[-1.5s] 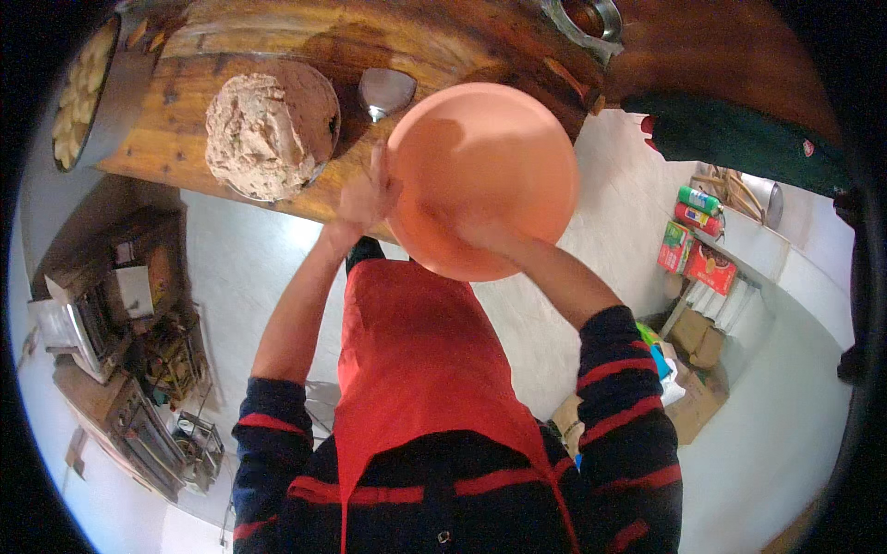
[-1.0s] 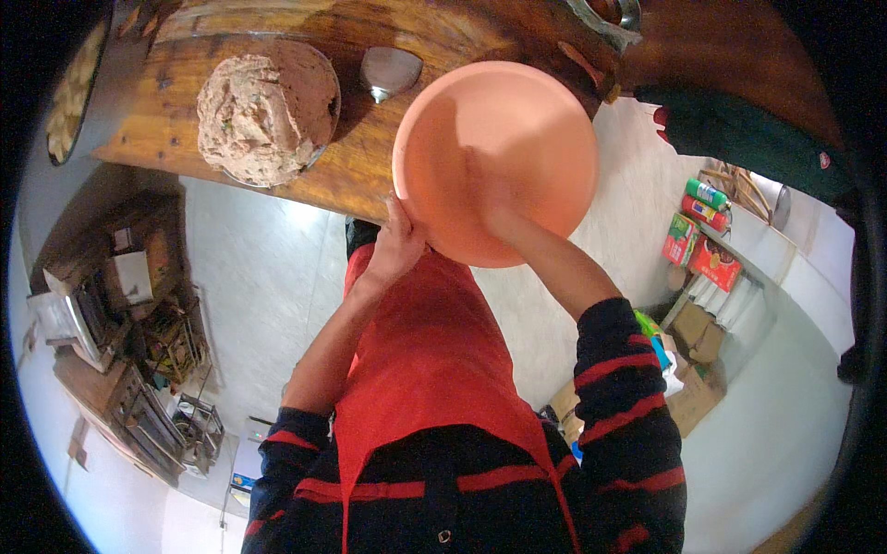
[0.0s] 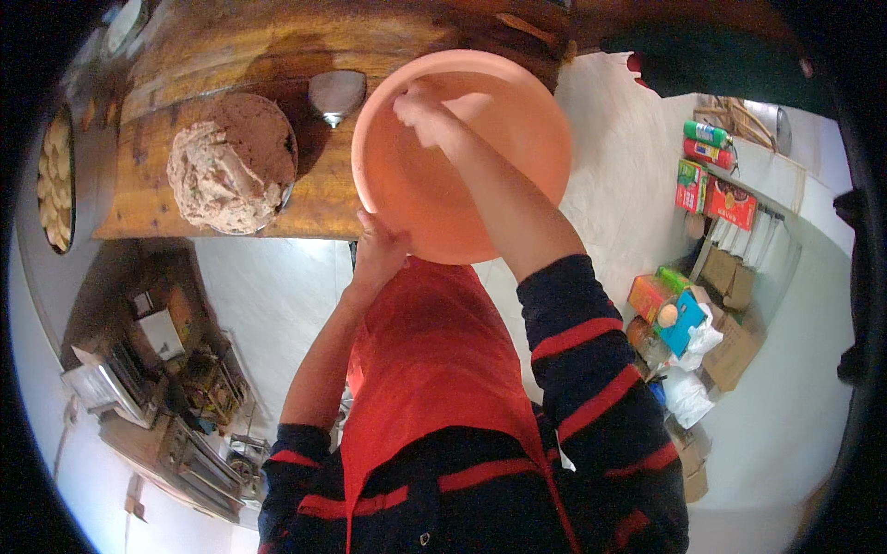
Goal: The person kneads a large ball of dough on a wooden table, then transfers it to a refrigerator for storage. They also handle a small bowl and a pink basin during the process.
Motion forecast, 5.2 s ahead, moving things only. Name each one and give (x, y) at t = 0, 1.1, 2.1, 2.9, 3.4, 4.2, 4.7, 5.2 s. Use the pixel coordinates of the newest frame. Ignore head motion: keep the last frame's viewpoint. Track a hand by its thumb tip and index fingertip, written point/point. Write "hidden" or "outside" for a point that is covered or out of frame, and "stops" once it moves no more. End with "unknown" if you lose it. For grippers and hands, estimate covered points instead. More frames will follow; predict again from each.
left hand: (403, 232)/(378, 220) (386, 236)/(420, 206) (346, 267)/(352, 252) (245, 306)/(198, 273) (360, 248)/(346, 214) (388, 211)/(367, 184) (382, 215)/(350, 186) (384, 216)/(356, 177)
right hand: (407, 107)/(401, 107) (412, 206)/(415, 162) (367, 303)/(323, 227) (214, 230)/(192, 208) (397, 199)/(393, 182) (429, 165)/(433, 143) (382, 132)/(381, 130) (479, 120)/(468, 128)

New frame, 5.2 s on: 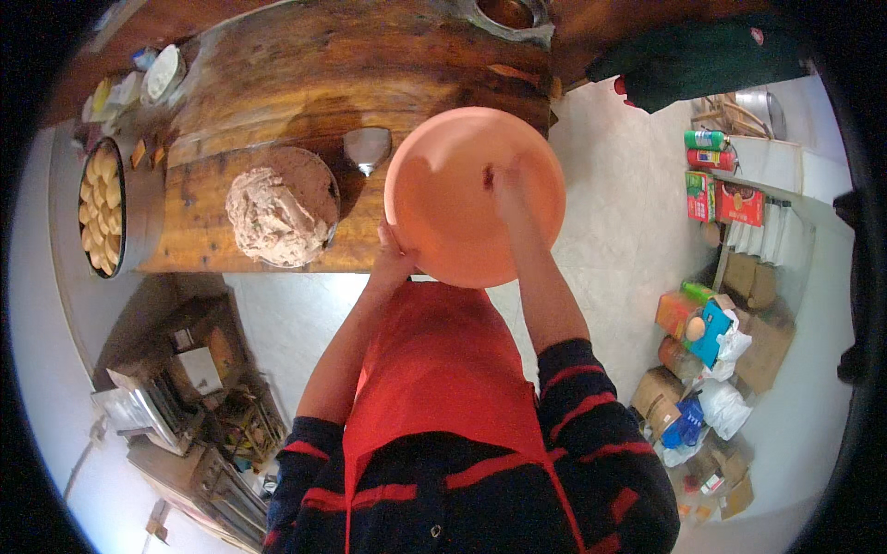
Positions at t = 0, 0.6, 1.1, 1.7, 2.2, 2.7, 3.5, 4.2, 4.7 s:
small metal scoop: (366, 147) (366, 147) (366, 147) (366, 147) (366, 147) (366, 147) (366, 147) (411, 137) (376, 143)
left hand: (416, 250)/(389, 218) (395, 270)/(402, 251) (381, 283)/(380, 265) (378, 301)/(360, 252) (343, 310)/(316, 267) (336, 327)/(314, 297) (305, 267)/(312, 257) (304, 303)/(311, 291) (298, 288)/(300, 276)
right hand: (489, 162)/(481, 170) (427, 297)/(394, 263) (418, 313)/(384, 259) (398, 298)/(357, 267) (329, 254)/(278, 206) (330, 235)/(327, 233) (376, 201)/(387, 183) (423, 144)/(422, 152) (390, 145)/(403, 144)

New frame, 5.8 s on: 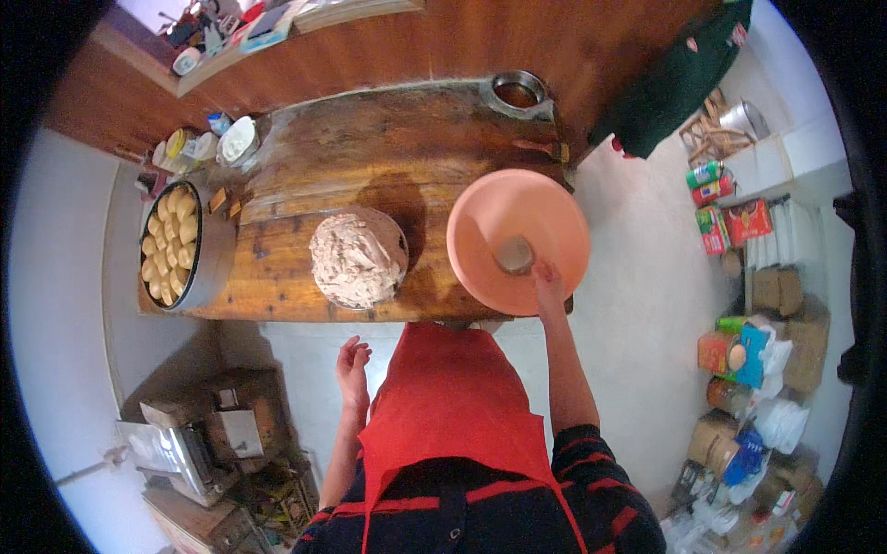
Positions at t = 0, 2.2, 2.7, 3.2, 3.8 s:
small metal scoop: (514, 255) (545, 261) stops
left hand: (361, 350)/(358, 339) (309, 252)/(315, 246) (281, 263)/(283, 259) (303, 247)/(305, 230) (339, 255)/(345, 235)
right hand: (533, 268)/(537, 259) (424, 317)/(433, 311) (428, 336)/(434, 330) (385, 314)/(395, 299) (414, 272)/(419, 273)

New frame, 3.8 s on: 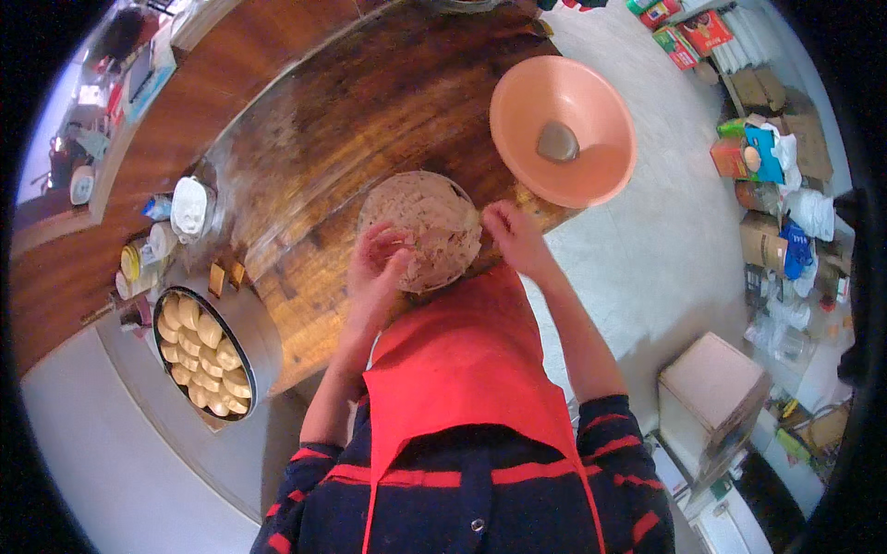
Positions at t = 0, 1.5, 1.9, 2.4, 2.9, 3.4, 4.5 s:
metal bowl heaped with dough: (421, 230) (421, 230) (421, 230) (421, 230) (463, 214) (500, 265) (561, 487)
left hand: (403, 250)/(391, 225) (375, 343)/(368, 337) (379, 254)/(375, 246) (367, 221)/(383, 232) (383, 211)/(394, 219) (434, 231)/(439, 238) (584, 444)/(569, 428)
right hand: (486, 219)/(487, 217) (250, 209)/(244, 209) (517, 175)/(510, 173) (522, 220)/(518, 216) (505, 199)/(502, 200) (538, 277)/(530, 278) (530, 486)/(527, 479)

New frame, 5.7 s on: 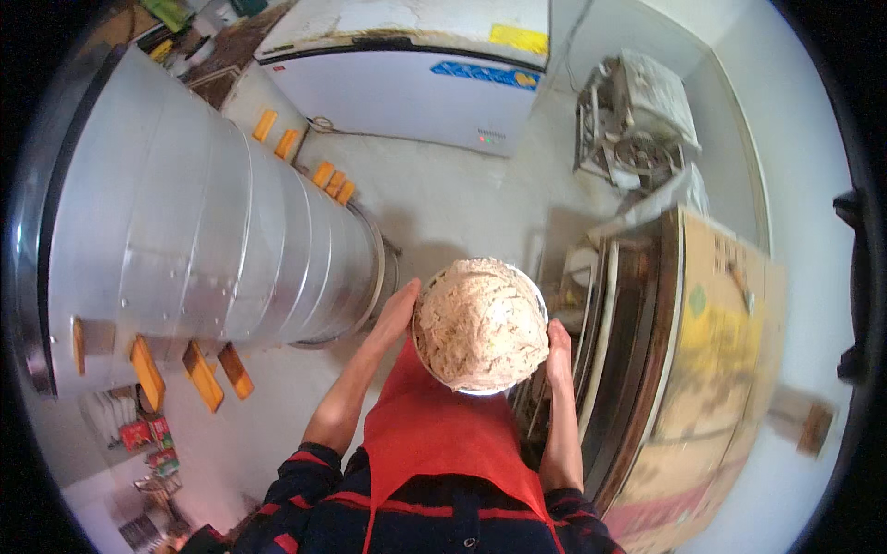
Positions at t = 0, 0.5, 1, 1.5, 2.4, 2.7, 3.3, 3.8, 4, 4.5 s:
metal bowl heaped with dough: (480, 327) (487, 309) (461, 298) (475, 523) outside outside outside stops
left hand: (416, 280)/(417, 286) (419, 265)/(427, 269) (373, 294)/(392, 285) outside/(407, 521) outside outside outside outside outside outside
right hand: (552, 320)/(542, 322) (565, 297)/(553, 291) (532, 246)/(520, 254) (541, 448)/(497, 444) (502, 502)/(477, 488) (538, 485)/(507, 482) (611, 513)/(583, 510) outside outside outside

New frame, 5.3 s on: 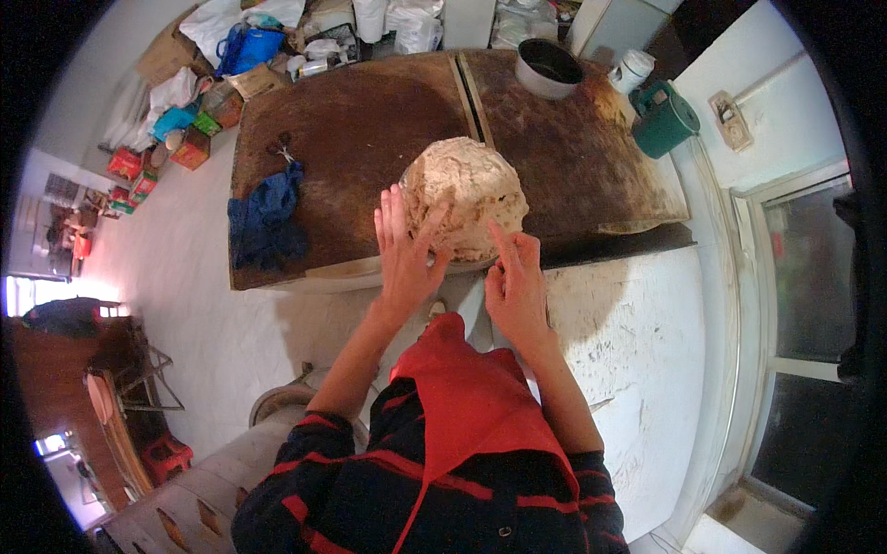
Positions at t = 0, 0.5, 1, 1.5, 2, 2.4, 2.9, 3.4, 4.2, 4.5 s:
metal bowl heaped with dough: (463, 198) (463, 198) (463, 198) (463, 198) (463, 198) (463, 198) (463, 198) (463, 198) (453, 194) (474, 218)
white chest freezer lid: (631, 367) (631, 367) (631, 367) (619, 397) (615, 390) (673, 373) (730, 399) (734, 336) stops
left hand: (443, 240)/(447, 201) (454, 219)/(461, 182) (500, 257)/(504, 214) (555, 337)/(569, 310) (532, 314)/(534, 304) (539, 313)/(541, 308) (494, 317)/(491, 299) (375, 215)/(376, 215) (401, 135)/(408, 156) (422, 147)/(425, 169)
right hand: (499, 272)/(491, 223) (519, 284)/(524, 244) (572, 347)/(590, 323) (546, 501)/(539, 493) (560, 534)/(563, 513) outside (716, 528)/(728, 501) (650, 414)/(644, 390) (476, 225)/(468, 227) (503, 243)/(496, 242)

